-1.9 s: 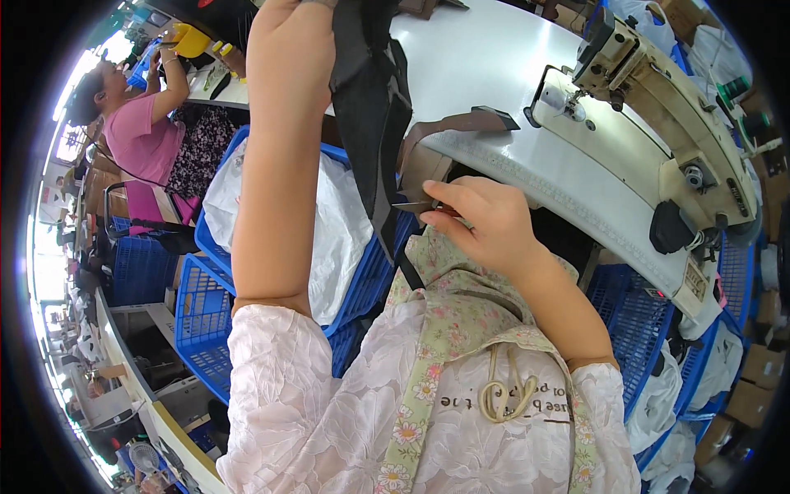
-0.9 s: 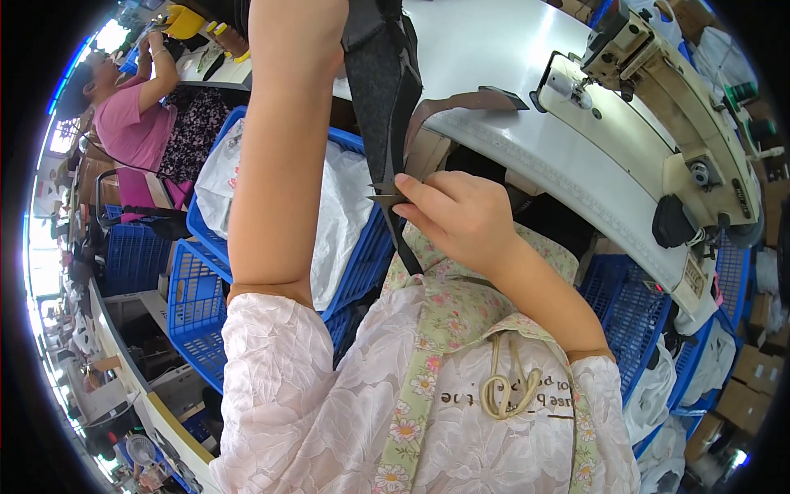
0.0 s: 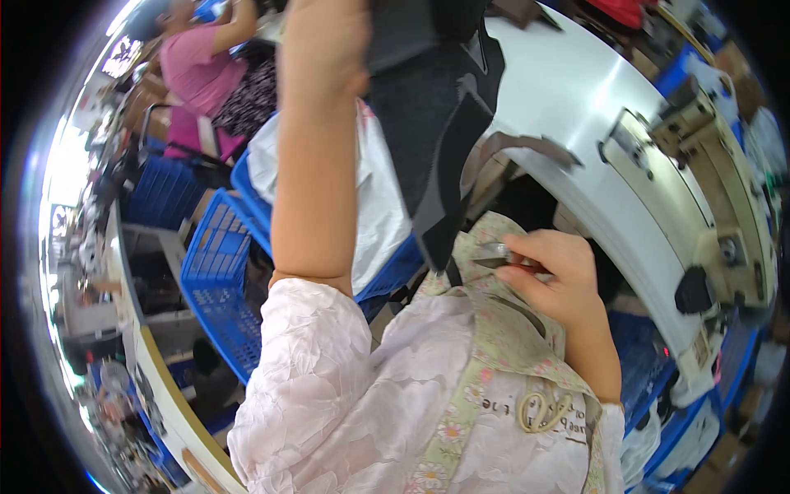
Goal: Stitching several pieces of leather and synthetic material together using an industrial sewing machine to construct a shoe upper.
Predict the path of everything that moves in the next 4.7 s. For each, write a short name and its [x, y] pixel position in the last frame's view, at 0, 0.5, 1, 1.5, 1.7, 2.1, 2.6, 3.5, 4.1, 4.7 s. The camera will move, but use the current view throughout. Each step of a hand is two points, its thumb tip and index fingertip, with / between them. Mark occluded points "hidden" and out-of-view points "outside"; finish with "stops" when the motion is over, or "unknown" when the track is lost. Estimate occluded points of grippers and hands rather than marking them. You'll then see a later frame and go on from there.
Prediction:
black-backed stitched shoe upper: [430, 111] [128, 185] hidden hidden hidden hidden hidden hidden hidden hidden
orange-handled thread snips: [509, 257] [474, 236] [499, 225] [568, 220] [578, 224] [661, 298] [691, 347] [702, 346] stops
brown leather shoe upper: [516, 11] [516, 11] outside outside outside [695, 125] [692, 164] [653, 127] [674, 146] [673, 153]
black synthetic patch: [693, 291] [693, 291] [693, 291] [693, 291] [693, 291] [693, 291] [693, 291] [693, 291] [695, 291] [674, 239]
left hand: outside [134, 228]/[132, 229] [447, 48]/[432, 18] outside outside [505, 130]/[492, 87] [519, 178]/[508, 137] [526, 193]/[511, 148] [529, 192]/[519, 149] [527, 182]/[524, 153]
right hand: [498, 277]/[502, 247] [472, 256]/[471, 223] [486, 246]/[492, 218] [545, 235]/[556, 213] [554, 237]/[565, 214] [642, 295]/[656, 276] [688, 347]/[695, 338] [684, 290]/[696, 300] [682, 297]/[692, 306] [641, 276]/[664, 280]

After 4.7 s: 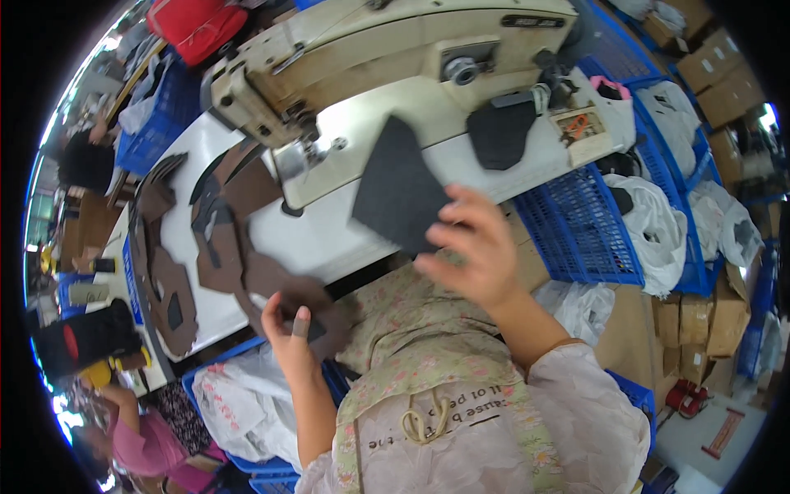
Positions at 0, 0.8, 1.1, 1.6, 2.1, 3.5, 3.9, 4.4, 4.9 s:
brown leather shoe upper: [247, 253] [277, 257] [287, 254] [284, 254] [304, 245] [323, 245] stops
black synthetic patch: [397, 191] [319, 296] [319, 302] [330, 307] [357, 247] [303, 200] [295, 195] [314, 190] [316, 192]
left hand: [300, 311]/[278, 294] [296, 305]/[310, 285] [296, 304]/[313, 280] [309, 309]/[321, 288] [338, 245]/[358, 227] [314, 216]/[300, 173] [298, 214]/[290, 171] [306, 212]/[318, 177] [305, 216]/[316, 184]
right hand: [422, 258]/[437, 235] [384, 247]/[378, 231] [484, 168]/[497, 138] [422, 215]/[430, 183] [400, 162]/[394, 147] [348, 227]/[349, 178] unknown

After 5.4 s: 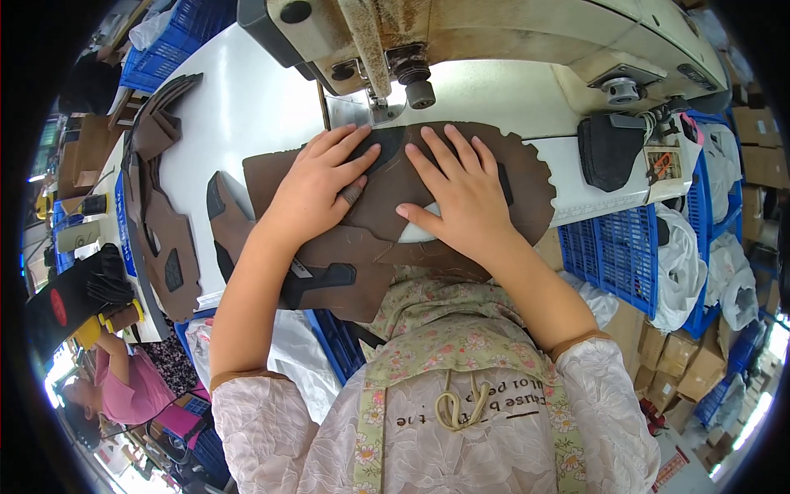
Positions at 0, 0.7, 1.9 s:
brown leather shoe upper: [377, 222] [369, 206] [372, 199]
black synthetic patch: [374, 152] [359, 133] [359, 126]
left hand: [355, 180]/[377, 149] [340, 159]/[352, 134] [341, 149]/[351, 126]
right hand: [406, 207]/[416, 150] [394, 186]/[392, 128] [392, 180]/[394, 126]

